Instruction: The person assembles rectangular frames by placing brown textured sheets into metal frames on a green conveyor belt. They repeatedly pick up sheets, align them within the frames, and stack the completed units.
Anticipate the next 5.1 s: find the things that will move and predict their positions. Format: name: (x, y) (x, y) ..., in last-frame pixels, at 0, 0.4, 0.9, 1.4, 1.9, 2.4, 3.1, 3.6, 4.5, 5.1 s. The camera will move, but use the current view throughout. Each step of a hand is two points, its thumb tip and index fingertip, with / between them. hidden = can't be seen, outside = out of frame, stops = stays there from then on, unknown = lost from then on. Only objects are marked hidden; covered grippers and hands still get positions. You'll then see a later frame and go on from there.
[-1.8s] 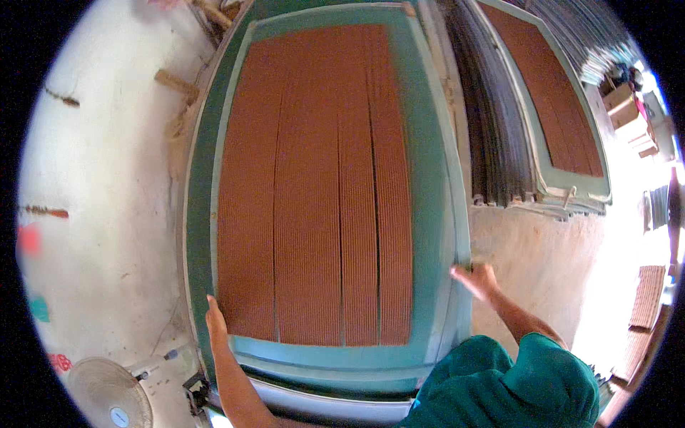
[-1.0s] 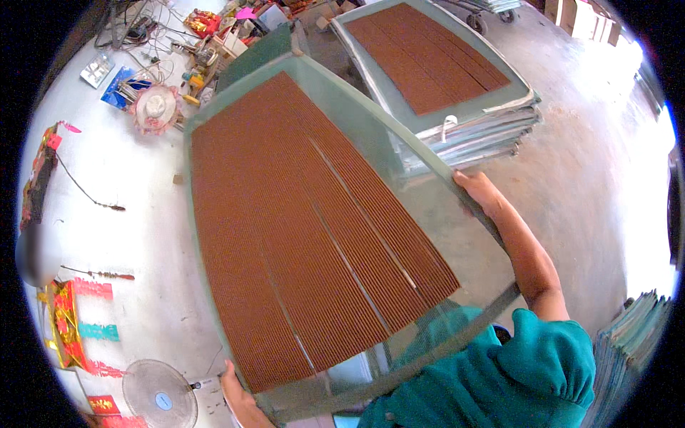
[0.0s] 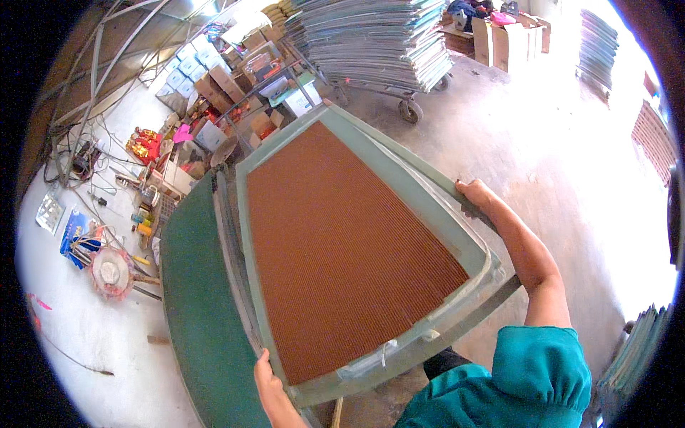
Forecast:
green mesh tray with brown ribbed sheet: (345, 244) (348, 223) (324, 245) stops
left hand: (264, 347)/(273, 344) (298, 333)/(308, 334) (318, 373)/(324, 371) outside outside outside outside outside unknown
right hand: (458, 182)/(464, 202) (451, 192)/(463, 204) (431, 224)/(438, 213) (387, 393)/(380, 388) outside outside outside outside outside unknown

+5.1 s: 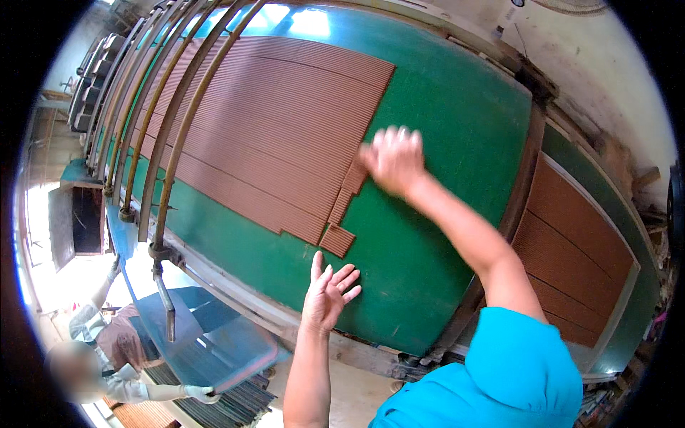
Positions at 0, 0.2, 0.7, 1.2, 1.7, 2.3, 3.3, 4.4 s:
grey mesh tray with brown ribbed sheet: (567, 257) (567, 257) (567, 257) (567, 257) (567, 257) (571, 281) (582, 358) outside
bunch of brown ribbed offcuts: (353, 182) (359, 254) (397, 358) hidden hidden hidden hidden hidden
left hand: (328, 267)/(319, 254) (337, 269)/(331, 256) (344, 343)/(364, 328) (311, 379)/(302, 367) (481, 326)/(484, 311) (553, 164)/(546, 149) (632, 322)/(621, 313) (568, 405)/(565, 399)
right hand: (366, 152)/(386, 147) (359, 237)/(379, 218) (349, 338)/(359, 328) (373, 384)/(378, 378) (496, 370)/(486, 369) (505, 354)/(489, 356) outside outside

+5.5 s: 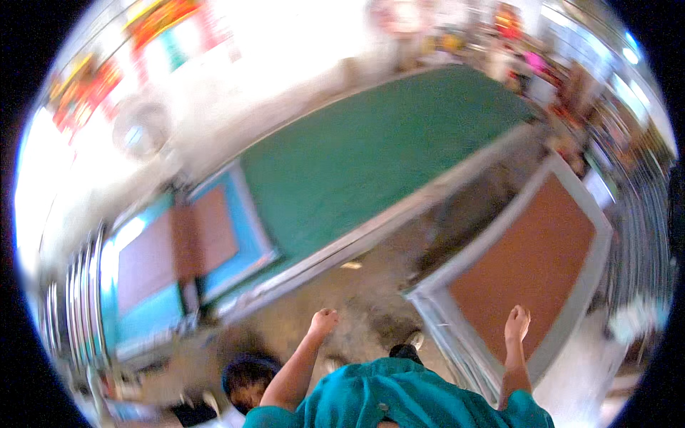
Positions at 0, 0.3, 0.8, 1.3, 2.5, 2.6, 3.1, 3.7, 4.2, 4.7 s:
bunch of brown ribbed offcuts: hidden hidden hidden hidden (90, 282) (90, 282) (90, 282) (90, 282) (113, 249) (120, 249)
left hand: (334, 313)/(337, 315) (286, 396)/(292, 397) (289, 413)/(292, 411) (246, 396)/(245, 400) (286, 417)/(288, 420) (304, 419)/(305, 423) (249, 418)/(258, 417) (141, 343)/(150, 343) (144, 315)/(152, 317) (150, 308)/(158, 311)
right hand: (515, 312)/(516, 310) (423, 309)/(425, 304) (313, 289)/(312, 289) (275, 287)/(275, 292) (271, 296)/(278, 296) (271, 299)/(277, 300) (194, 283)/(196, 281) (136, 323)/(131, 317) (125, 275)/(123, 266) (134, 247)/(132, 239)

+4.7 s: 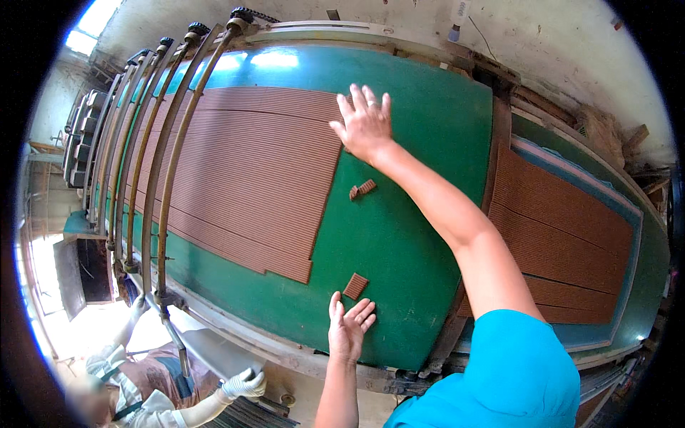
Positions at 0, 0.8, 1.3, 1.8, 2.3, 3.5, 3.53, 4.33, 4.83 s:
blue mesh tray with brown ribbed sheet: (562, 241) (562, 241) (562, 241) (562, 241) (562, 241) (613, 269) (612, 270) (608, 397) hidden
bunch of brown ribbed offcuts: (363, 189) (394, 357) outside hidden hidden hidden hidden hidden hidden
small brown scrap: hidden hidden (407, 325) (442, 308) hidden hidden hidden hidden hidden
left hand: (337, 304)/(338, 292) (372, 300)/(387, 291) (314, 414)/(322, 401) (326, 416)/(326, 410) (343, 418)/(342, 411) (570, 155)/(564, 140) (569, 152)/(561, 138) (580, 307)/(564, 311) (556, 372)/(543, 379)
right hand: (338, 123)/(343, 100) (387, 300)/(393, 295) (388, 354)/(390, 347) (440, 299)/(442, 297) (372, 399)/(371, 398) (548, 342)/(528, 350) (549, 342)/(529, 352) outside/(540, 426) outside

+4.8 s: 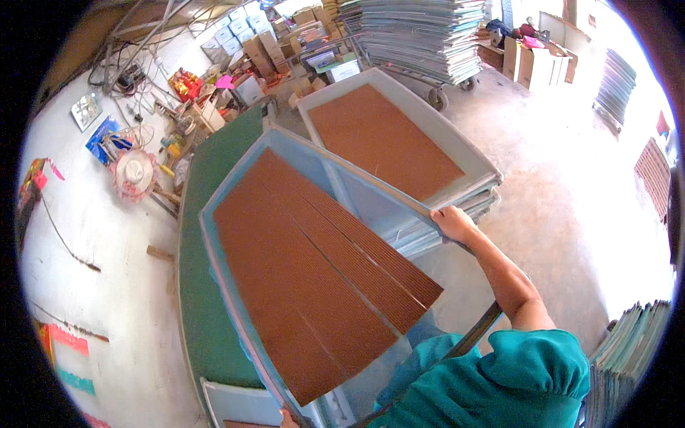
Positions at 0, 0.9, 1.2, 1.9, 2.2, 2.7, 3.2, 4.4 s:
blue mesh tray with brown ribbed sheet: (326, 267) (383, 136) (385, 135) (359, 137) stops
left hand: (282, 408)/(297, 409) (316, 220)/(323, 232) (344, 239)/(343, 247) (449, 378)/(454, 376) (491, 373)/(491, 369) (467, 392)/(464, 390) (469, 390)/(468, 388) outside
right hand: (432, 212)/(439, 228) (464, 121)/(468, 132) (465, 138)/(477, 147) (341, 221)/(345, 219) (351, 293)/(354, 292) (332, 367)/(337, 364) (333, 406)/(338, 403) outside

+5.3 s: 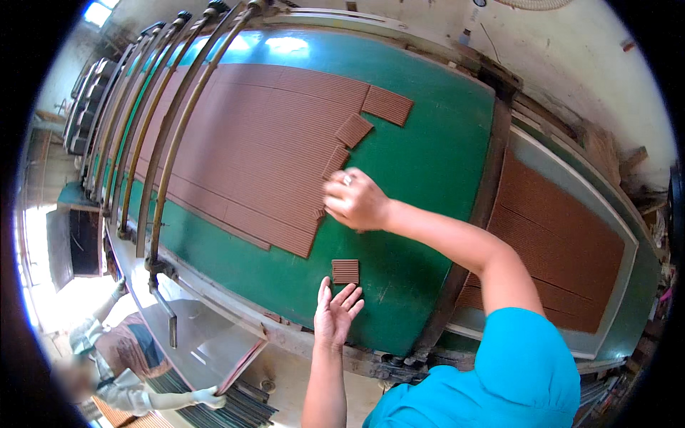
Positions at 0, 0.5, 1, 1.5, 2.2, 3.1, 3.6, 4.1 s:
white-edged mesh tray with brown ribbed sheet: (557, 246) (557, 246) (557, 246) (557, 246) (557, 246) (557, 246) (590, 274) (591, 324)
bunch of brown ribbed offcuts: (340, 160) (422, 183) (458, 170) (404, 369) hidden hidden hidden hidden
left hand: (325, 289)/(326, 277) (358, 282)/(350, 272) (388, 280)/(379, 270) (348, 351)/(372, 349) (312, 401)/(319, 399) (536, 289)/(539, 275) (581, 167)/(576, 152) (577, 238)/(564, 248)
right hand: (331, 209)/(339, 203) (365, 165)/(361, 145) (429, 121)/(433, 110) (397, 292)/(401, 286) (355, 373)/(359, 364) (530, 356)/(524, 354) (544, 339)/(530, 347) (535, 407)/(527, 400)

